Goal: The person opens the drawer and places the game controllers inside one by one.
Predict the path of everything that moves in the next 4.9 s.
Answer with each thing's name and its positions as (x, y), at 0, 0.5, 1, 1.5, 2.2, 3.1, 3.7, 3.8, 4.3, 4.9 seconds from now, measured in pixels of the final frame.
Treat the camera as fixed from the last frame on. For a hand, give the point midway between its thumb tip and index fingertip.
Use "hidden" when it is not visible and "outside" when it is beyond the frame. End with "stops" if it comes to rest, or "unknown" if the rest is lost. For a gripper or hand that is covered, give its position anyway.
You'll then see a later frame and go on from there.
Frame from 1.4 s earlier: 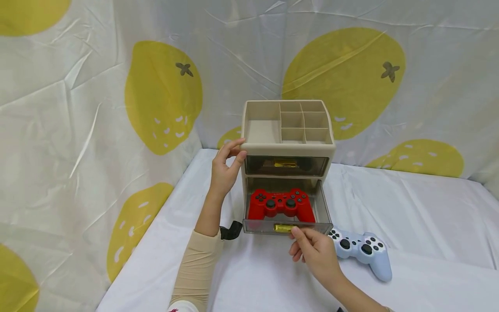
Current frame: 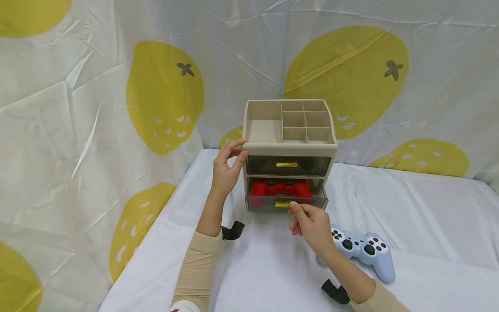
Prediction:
translucent drawer with gold handle: (285, 198) (285, 193) (285, 190) (285, 187) stops
translucent drawer with gold handle: hidden hidden (282, 202) (282, 202) (282, 202) (283, 203) (282, 204) (283, 206) (283, 213) (284, 223)
right hand: (295, 210) (294, 203) (293, 196) (293, 192) (293, 189) (294, 206) (292, 209) (292, 211) (293, 222) (293, 235)

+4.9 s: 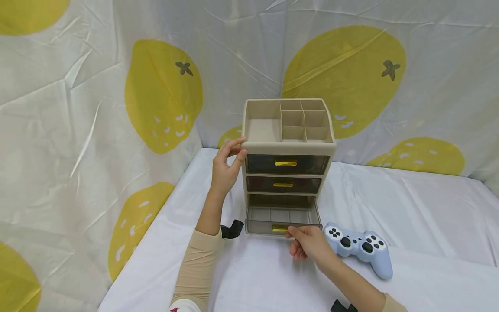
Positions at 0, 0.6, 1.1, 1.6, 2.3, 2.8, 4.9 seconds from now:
right hand: (292, 233) (293, 240) (293, 245) (311, 253) (387, 234) (393, 236) unknown

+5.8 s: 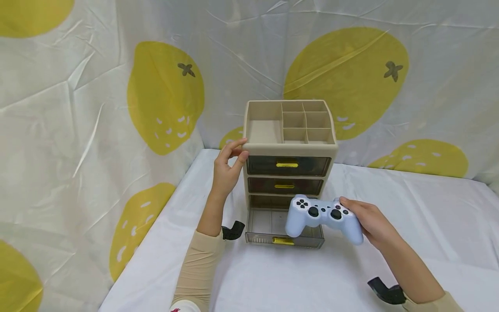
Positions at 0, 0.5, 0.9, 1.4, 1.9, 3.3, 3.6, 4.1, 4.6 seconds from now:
light blue game controller: (324, 213) (306, 211) (293, 210) (283, 214) stops
right hand: (348, 202) (329, 199) (317, 197) (306, 198) (303, 197) (309, 210) (309, 237) (294, 251) (294, 243)

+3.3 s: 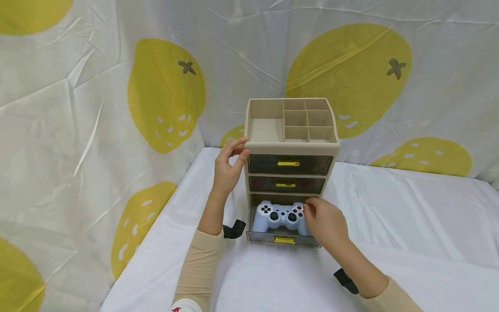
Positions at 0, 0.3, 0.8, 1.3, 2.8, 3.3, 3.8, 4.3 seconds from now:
translucent drawer with gold handle: (285, 231) (285, 231) (285, 231) (286, 228) (285, 208) (284, 203) stops
right hand: (310, 209) (310, 236) (296, 250) (295, 242) (294, 216) (293, 209) stops

